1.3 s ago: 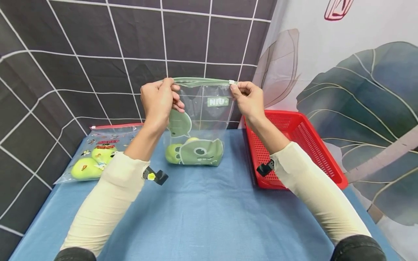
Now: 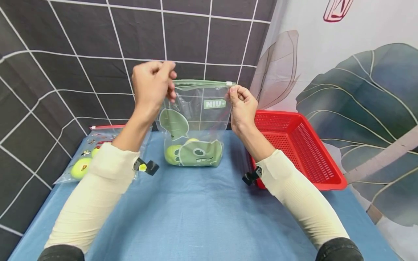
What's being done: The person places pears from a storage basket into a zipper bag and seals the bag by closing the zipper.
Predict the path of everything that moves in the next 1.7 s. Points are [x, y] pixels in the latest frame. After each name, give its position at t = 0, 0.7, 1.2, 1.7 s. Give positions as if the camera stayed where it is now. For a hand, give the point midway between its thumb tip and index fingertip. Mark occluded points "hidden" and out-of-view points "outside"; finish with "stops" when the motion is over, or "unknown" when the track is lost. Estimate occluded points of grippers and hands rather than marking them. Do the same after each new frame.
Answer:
left hand: [179, 69] [227, 84] [226, 86] unknown

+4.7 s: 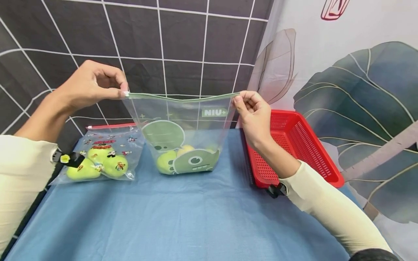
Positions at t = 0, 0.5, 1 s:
clear zipper bag with green monster print, containing pears: [185, 133] [176, 148] hidden
right hand: [238, 97] [229, 102] unknown

